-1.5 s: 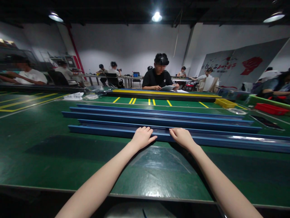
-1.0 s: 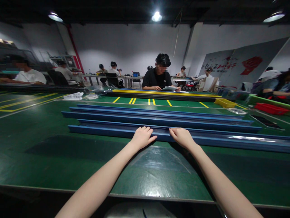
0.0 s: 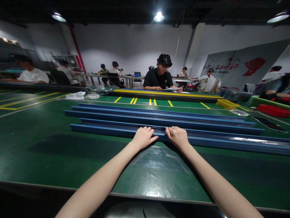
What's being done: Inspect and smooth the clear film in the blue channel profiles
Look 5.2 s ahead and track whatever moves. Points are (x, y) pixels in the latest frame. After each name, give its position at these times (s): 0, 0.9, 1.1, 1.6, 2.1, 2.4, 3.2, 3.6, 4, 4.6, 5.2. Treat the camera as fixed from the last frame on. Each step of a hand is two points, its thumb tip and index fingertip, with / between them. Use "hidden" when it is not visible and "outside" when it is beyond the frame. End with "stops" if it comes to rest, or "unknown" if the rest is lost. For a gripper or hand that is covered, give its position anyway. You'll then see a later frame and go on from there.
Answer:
left hand: (157, 137)/(152, 135) (156, 136)/(151, 133) (156, 137)/(151, 133) (157, 138)/(151, 134) (157, 138)/(151, 134) (155, 139)/(152, 133) (144, 136)/(139, 132) (144, 136)/(138, 133) (145, 135)/(137, 133) (145, 135)/(139, 133) (147, 136)/(140, 133)
right hand: (166, 128)/(170, 134) (176, 126)/(179, 133) (182, 127)/(184, 134) (183, 127)/(184, 134) (170, 131)/(173, 137) stops

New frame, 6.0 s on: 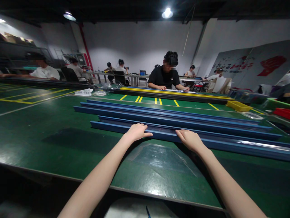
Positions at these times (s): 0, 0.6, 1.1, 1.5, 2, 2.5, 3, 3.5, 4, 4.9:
blue channel profile: (192, 138) (192, 138) (192, 138) (192, 138) (192, 138) (192, 138) (188, 137) (182, 136) (179, 134) (172, 132)
left hand: (152, 135)/(146, 131) (152, 134)/(145, 131) (152, 134)/(146, 131) (152, 134)/(146, 131) (152, 134)/(146, 131) (152, 135)/(146, 131) (144, 134)/(142, 130) (127, 129)/(124, 128) (127, 128)/(124, 128) (149, 132)/(149, 126)
right hand: (176, 131)/(178, 138) (176, 131)/(178, 138) (176, 132)/(178, 138) (176, 131)/(178, 138) (176, 131)/(178, 138) (176, 131)/(178, 138) (176, 131)/(178, 138) (177, 131)/(179, 137) (161, 130)/(164, 136) (158, 132)/(162, 137)

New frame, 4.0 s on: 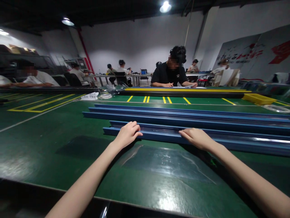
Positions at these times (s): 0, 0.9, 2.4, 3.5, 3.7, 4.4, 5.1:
blue channel profile: (204, 137) (194, 138) (209, 140) (195, 131) (194, 130) (194, 124) (191, 122)
blue channel profile: (178, 121) (178, 121) (178, 121) (178, 121) (178, 121) (182, 115) (180, 114)
left hand: (142, 133)/(139, 133) (169, 136)/(166, 129) (165, 128)/(162, 127) (144, 123)/(144, 118) (143, 120)/(142, 117) (137, 115)/(137, 113) (138, 114)/(140, 108)
right hand: (180, 133)/(183, 138) (177, 135)/(181, 140) (240, 136)/(235, 135) (215, 129)/(211, 123) (212, 127)/(209, 122) (200, 119)/(201, 118) (193, 108)/(191, 106)

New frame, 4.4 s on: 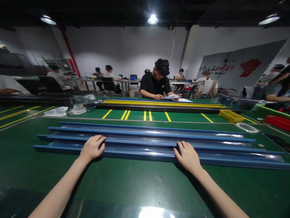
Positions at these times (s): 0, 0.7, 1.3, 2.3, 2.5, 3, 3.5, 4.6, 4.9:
blue channel profile: (155, 133) (153, 130) (153, 131) (153, 128) (154, 127) (146, 126) (136, 156) (123, 165) (119, 164)
left hand: (104, 143)/(106, 139) (107, 141)/(111, 132) (144, 130)/(143, 124) (147, 130)/(143, 122) (147, 130)/(144, 120) (141, 132)/(139, 115) (128, 170)/(127, 147) (92, 169)/(98, 153) (100, 165)/(104, 154)
right hand: (175, 148)/(177, 145) (171, 131)/(170, 126) (162, 132)/(162, 126) (161, 130)/(163, 123) (162, 130)/(164, 122) (165, 133)/(167, 118) (156, 170)/(158, 150) (172, 166)/(171, 159) (177, 161)/(180, 165)

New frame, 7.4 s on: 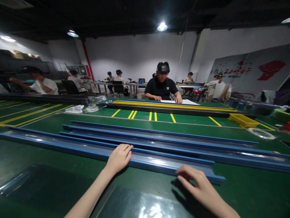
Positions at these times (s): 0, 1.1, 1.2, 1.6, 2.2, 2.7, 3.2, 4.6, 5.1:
blue channel profile: (109, 151) (109, 152) (109, 153) (109, 153) (108, 157) (106, 158) (105, 159) (100, 157) (100, 154)
clear plastic film sheet: (147, 205) (143, 209) (142, 211) (144, 213) outside outside (163, 216) outside outside
left hand: (130, 151)/(134, 147) (130, 151)/(133, 146) (130, 151)/(133, 146) (130, 151)/(133, 146) (135, 159)/(137, 156) (150, 178)/(151, 170) (132, 164)/(137, 157) (146, 168)/(146, 155) (142, 162)/(139, 154)
right hand: (180, 179)/(177, 177) outside/(182, 203) outside/(182, 203) outside/(183, 205) (178, 191)/(180, 195) (188, 177)/(181, 175) (199, 170)/(195, 165) (201, 158)/(199, 153) (192, 161)/(195, 163)

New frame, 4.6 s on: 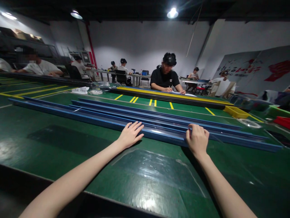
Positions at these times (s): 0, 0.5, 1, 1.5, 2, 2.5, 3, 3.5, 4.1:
left hand: (143, 134)/(144, 127) (140, 131)/(138, 125) (144, 139)/(148, 130) (144, 136)/(145, 129) (145, 137)/(148, 130) (144, 136)/(147, 128) (143, 135)/(144, 125) (145, 139)/(149, 130) (142, 133)/(141, 127)
right hand: (189, 130)/(189, 127) (181, 132)/(184, 136) (167, 138)/(169, 129) (179, 132)/(185, 138) (165, 138)/(169, 135) (169, 136)/(173, 130) (172, 135)/(178, 130) (170, 136)/(175, 129) (179, 132)/(183, 135)

